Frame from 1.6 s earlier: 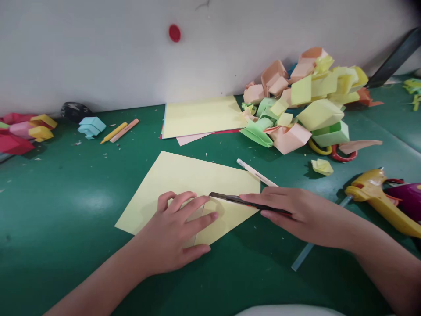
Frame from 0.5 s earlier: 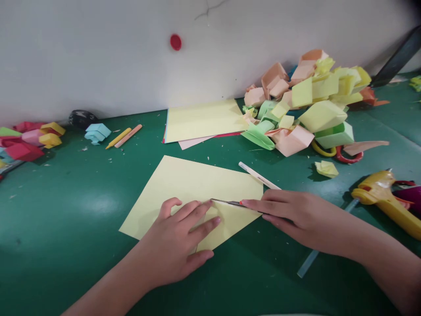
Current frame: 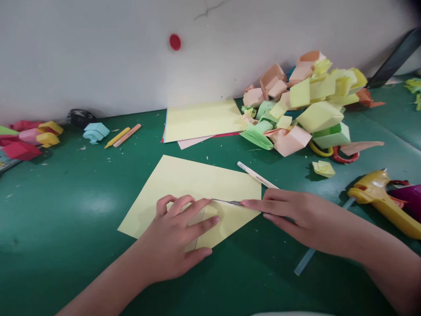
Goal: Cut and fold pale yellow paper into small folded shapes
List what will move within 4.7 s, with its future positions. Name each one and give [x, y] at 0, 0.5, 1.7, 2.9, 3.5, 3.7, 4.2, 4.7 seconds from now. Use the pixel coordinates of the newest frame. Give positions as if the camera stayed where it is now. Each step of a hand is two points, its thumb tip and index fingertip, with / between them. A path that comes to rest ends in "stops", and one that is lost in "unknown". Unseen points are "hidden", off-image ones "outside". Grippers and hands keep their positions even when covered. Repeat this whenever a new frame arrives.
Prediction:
black utility knife: [253, 207] [256, 207] [264, 211] [275, 213] [273, 212] [265, 209] stops
left hand: [208, 245]/[218, 221] [209, 246]/[218, 222] [211, 227]/[220, 216] [214, 237]/[220, 215] stops
right hand: [271, 213]/[242, 202] [274, 215]/[246, 202] [281, 218]/[252, 204] [294, 220]/[265, 205] [293, 221]/[263, 205] [284, 217]/[256, 203] [279, 217]/[251, 203] [282, 218]/[254, 206]

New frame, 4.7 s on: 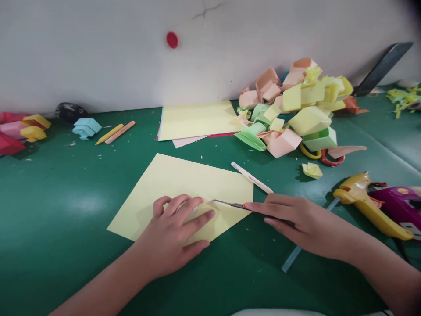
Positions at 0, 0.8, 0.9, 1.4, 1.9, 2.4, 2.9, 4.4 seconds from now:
black utility knife: [254, 210] [260, 212] [261, 213] [264, 213] [267, 213] [270, 212] [272, 213] [278, 215]
left hand: [204, 237]/[212, 215] [205, 236]/[212, 215] [205, 236]/[212, 214] [204, 236]/[212, 215] [203, 234]/[211, 215] [204, 235]/[212, 215] [205, 235]/[212, 214] [229, 296]/[242, 222]
right hand: [271, 218]/[245, 205] [278, 221]/[252, 207] [280, 221]/[252, 208] [283, 223]/[256, 208] [286, 222]/[258, 207] [290, 222]/[261, 207] [293, 222]/[263, 208] [300, 225]/[269, 208]

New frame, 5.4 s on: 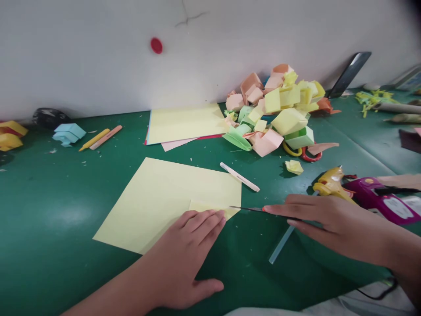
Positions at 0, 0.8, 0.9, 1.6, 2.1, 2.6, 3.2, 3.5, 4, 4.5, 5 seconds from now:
black utility knife: [274, 213] [278, 212] [280, 212] [289, 215] [297, 216] [263, 217] [223, 219] [229, 211] [235, 205] [224, 199] [223, 203]
pale yellow paper sheet with folded corner: [164, 202] [161, 202] [163, 201] [163, 202] [148, 236] [148, 256] [155, 249] [169, 248] [194, 249] [194, 238] [189, 242]
left hand: [221, 285]/[230, 222] [215, 267]/[231, 219] [215, 265]/[231, 220] [214, 261]/[231, 219] [219, 255]/[222, 213] [190, 199]/[199, 183] [178, 178]/[179, 165] [156, 202]/[161, 179] [177, 209]/[186, 185] [177, 196]/[195, 197] [176, 199]/[189, 204]
right hand: [292, 220]/[265, 208] [301, 217]/[269, 207] [302, 217]/[269, 207] [312, 219]/[278, 210] [319, 223]/[288, 211] [277, 221]/[249, 211] [241, 223]/[214, 216] [247, 212]/[222, 208] [249, 208]/[228, 202] [238, 201]/[216, 197] [238, 202]/[215, 199]

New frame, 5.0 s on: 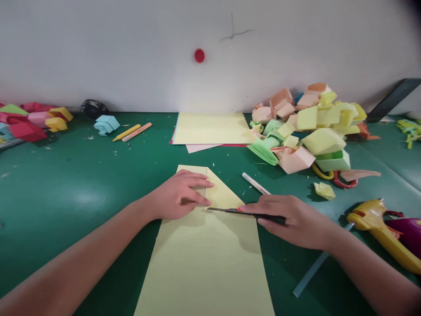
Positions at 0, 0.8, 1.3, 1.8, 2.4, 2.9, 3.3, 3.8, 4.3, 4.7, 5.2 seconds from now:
black utility knife: [247, 213] [246, 214] [246, 215] [245, 215] [250, 213] [255, 212] [257, 212] [263, 211] [268, 211] [271, 211] [275, 211]
left hand: [197, 200]/[209, 207] [206, 205]/[209, 206] stops
right hand: [263, 216]/[239, 207] [261, 217]/[237, 209] [262, 219]/[239, 211] [261, 219]/[239, 211] [266, 217]/[243, 209] [271, 217]/[247, 207] [273, 217]/[249, 207] [278, 218]/[254, 207] [284, 217]/[260, 207] [287, 217]/[262, 206] [291, 219]/[265, 206]

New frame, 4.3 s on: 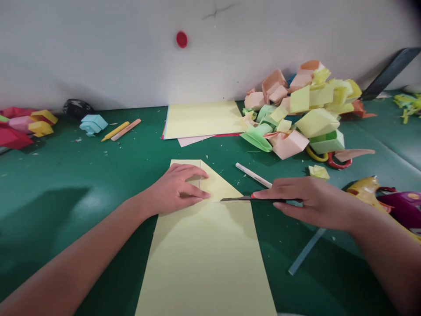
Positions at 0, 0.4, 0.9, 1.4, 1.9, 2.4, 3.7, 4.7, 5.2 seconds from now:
black utility knife: [261, 198] [264, 198] [268, 198] [270, 198] [272, 198] [276, 198] [288, 197] [296, 198] [299, 198]
right hand: [277, 202]/[253, 194] [280, 203]/[256, 194] [283, 203]/[258, 194] [286, 203]/[260, 193] [288, 202]/[264, 194] [293, 202]/[267, 193] [304, 203]/[278, 193] [313, 204]/[285, 194] [316, 203]/[288, 192]

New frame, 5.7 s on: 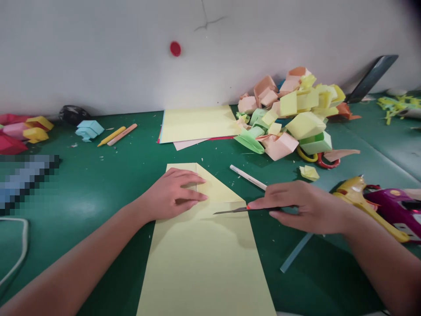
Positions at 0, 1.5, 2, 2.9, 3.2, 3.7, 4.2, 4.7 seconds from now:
black utility knife: hidden [238, 205] [243, 204] [258, 200] [262, 200] [271, 198] [275, 197] [276, 196]
pale yellow paper sheet with folded corner: [201, 245] [201, 245] [202, 245] [201, 244] [201, 243] [201, 243] [202, 239] [202, 236]
left hand: [195, 198]/[205, 200] [194, 198]/[206, 201] [194, 199]/[206, 201] [193, 199]/[205, 201] [194, 198]/[206, 200] [194, 198]/[206, 200] [206, 197]/[209, 202] [225, 200]/[238, 196]

